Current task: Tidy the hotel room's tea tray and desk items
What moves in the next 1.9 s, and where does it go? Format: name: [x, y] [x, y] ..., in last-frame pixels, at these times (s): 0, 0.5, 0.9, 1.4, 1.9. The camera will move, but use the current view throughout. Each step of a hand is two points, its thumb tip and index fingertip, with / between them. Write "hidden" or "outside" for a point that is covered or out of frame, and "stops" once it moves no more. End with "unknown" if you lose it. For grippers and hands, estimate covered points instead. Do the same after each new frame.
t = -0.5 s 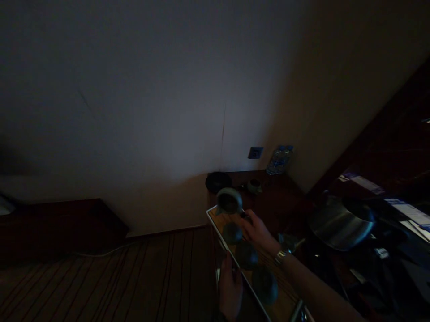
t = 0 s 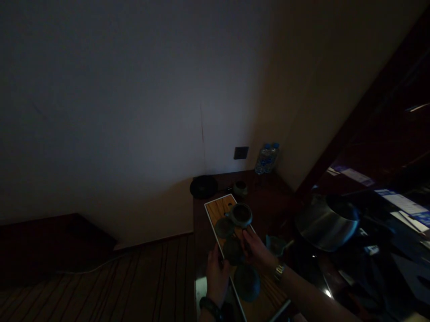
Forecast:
wooden tea tray with white rim: [243, 258] [249, 254] [248, 250] stops
green ceramic tea pitcher: [275, 246] [272, 243] [253, 245] stops
small round green ceramic pot: [240, 189] [240, 189] [240, 189] [239, 185] [277, 240]
left hand: [221, 259]/[217, 244] [232, 254]/[220, 243] [240, 249]/[236, 234] [234, 254]/[229, 241] [235, 252]/[230, 240]
right hand: [241, 228]/[240, 232] [279, 255]/[269, 231] [255, 258]/[250, 231] [239, 193]/[237, 180] [277, 218]/[271, 217]

